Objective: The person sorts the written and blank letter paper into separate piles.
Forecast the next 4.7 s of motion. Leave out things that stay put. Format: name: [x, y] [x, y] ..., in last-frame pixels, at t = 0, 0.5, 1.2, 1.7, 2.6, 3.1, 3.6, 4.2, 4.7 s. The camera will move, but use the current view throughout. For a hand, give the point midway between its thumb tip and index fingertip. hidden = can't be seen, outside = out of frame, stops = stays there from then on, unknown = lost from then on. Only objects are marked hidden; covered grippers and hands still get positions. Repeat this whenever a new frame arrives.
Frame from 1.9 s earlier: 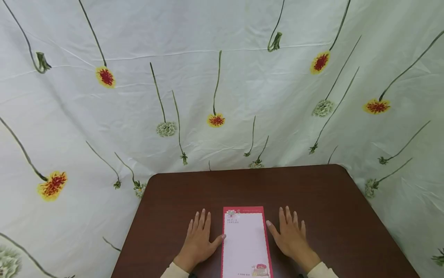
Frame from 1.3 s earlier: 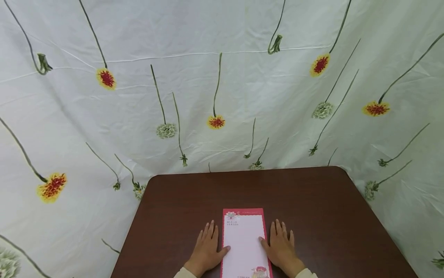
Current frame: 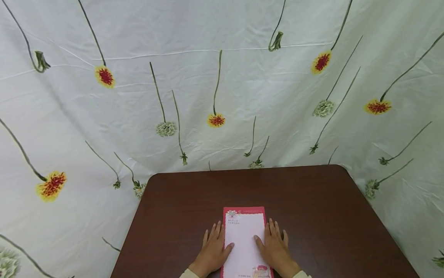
written red-bordered letter paper: [246, 242] [243, 241] [213, 234] [192, 237] [188, 240] stops
left hand: [220, 234] [217, 229] [188, 222] [164, 226] [161, 233] [207, 229] [218, 237] [219, 235] [222, 228]
right hand: [252, 229] [249, 225] [221, 218] [202, 222] [203, 226] [243, 217] [251, 227] [252, 228] [256, 221]

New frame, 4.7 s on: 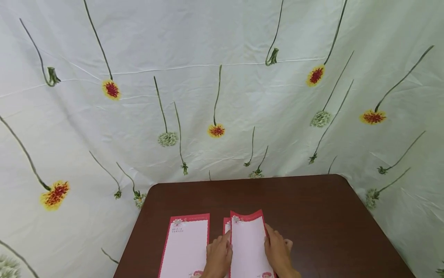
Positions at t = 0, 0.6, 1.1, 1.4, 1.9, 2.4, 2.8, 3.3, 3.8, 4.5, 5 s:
blank red-bordered letter paper: [250, 249] [277, 238] [294, 242] [298, 246] stops
red-bordered letter paper with short writing: [227, 227] [227, 227] [227, 227] [227, 227] [227, 227] [227, 227] [227, 227] [227, 227] [227, 227] [227, 227] [238, 255]
left hand: [222, 237] [247, 231] [267, 240] [272, 248] [275, 253] [275, 254] [266, 245] [229, 234] [219, 241] [220, 243] [217, 237]
right hand: [257, 230] [286, 221] [304, 226] [308, 228] [309, 234] [309, 235] [302, 230] [271, 229] [257, 239] [252, 242] [254, 238]

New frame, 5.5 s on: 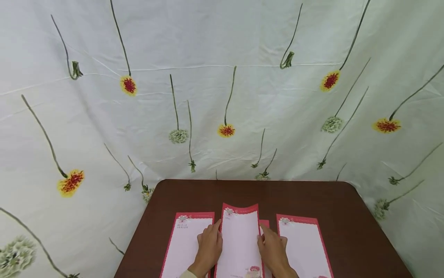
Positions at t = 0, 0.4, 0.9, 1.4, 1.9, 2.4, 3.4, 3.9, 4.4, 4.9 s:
red-bordered letter paper with short writing: [240, 243] [220, 238] [198, 239] [193, 242] stops
blank red-bordered letter paper: [264, 227] [264, 227] [264, 227] [264, 227] [264, 227] [264, 227] [264, 227] [264, 227] [264, 227] [248, 253]
left hand: [213, 226] [193, 223] [170, 225] [166, 231] [165, 237] [164, 237] [184, 229] [212, 232] [219, 239] [222, 240]
right hand: [249, 230] [229, 223] [207, 224] [201, 230] [201, 233] [202, 233] [222, 221] [253, 227] [256, 239] [257, 241]

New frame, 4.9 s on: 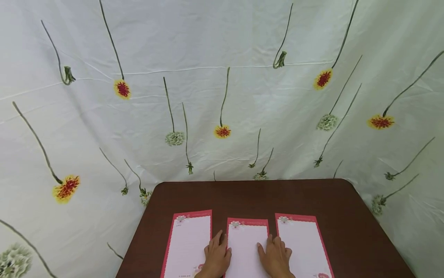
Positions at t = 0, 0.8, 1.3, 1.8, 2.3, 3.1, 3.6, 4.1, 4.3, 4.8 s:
blank red-bordered letter paper: [248, 253] [260, 245] [287, 240] [300, 244] stops
left hand: [221, 241] [232, 232] [257, 233] [271, 239] [273, 245] [275, 250] [273, 246] [242, 231] [227, 229] [219, 236]
right hand: [256, 241] [268, 230] [296, 226] [311, 231] [312, 234] [312, 239] [311, 238] [288, 228] [277, 228] [262, 237]

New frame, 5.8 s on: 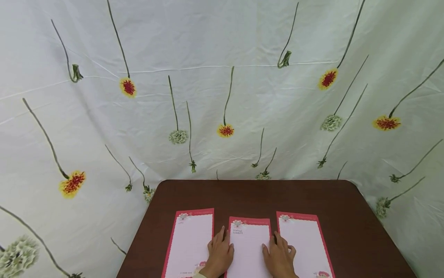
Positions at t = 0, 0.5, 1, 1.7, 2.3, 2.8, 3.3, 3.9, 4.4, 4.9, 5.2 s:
written red-bordered letter paper: [249, 253] [249, 250] [229, 240] [198, 238] [193, 239] stops
left hand: [223, 237] [222, 231] [204, 222] [172, 222] [167, 226] [165, 232] [165, 234] [180, 229] [216, 239] [221, 243] [222, 244]
right hand: [259, 242] [259, 236] [237, 223] [207, 221] [202, 224] [202, 227] [202, 229] [222, 223] [252, 229] [258, 243] [256, 244]

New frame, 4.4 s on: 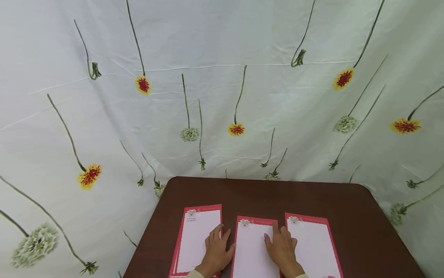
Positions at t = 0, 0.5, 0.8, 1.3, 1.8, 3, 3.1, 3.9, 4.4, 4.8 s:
blank red-bordered letter paper: [256, 252] [256, 252] [256, 252] [256, 251] [257, 250] [291, 243] [296, 242] [312, 248] stops
left hand: [224, 237] [229, 242] [230, 242] [230, 241] [230, 238] [260, 232] [266, 233] [284, 243] [286, 251] [285, 252]
right hand: [260, 229] [266, 243] [264, 244] [264, 244] [265, 241] [299, 229] [305, 230] [323, 239] [324, 244] [324, 248]

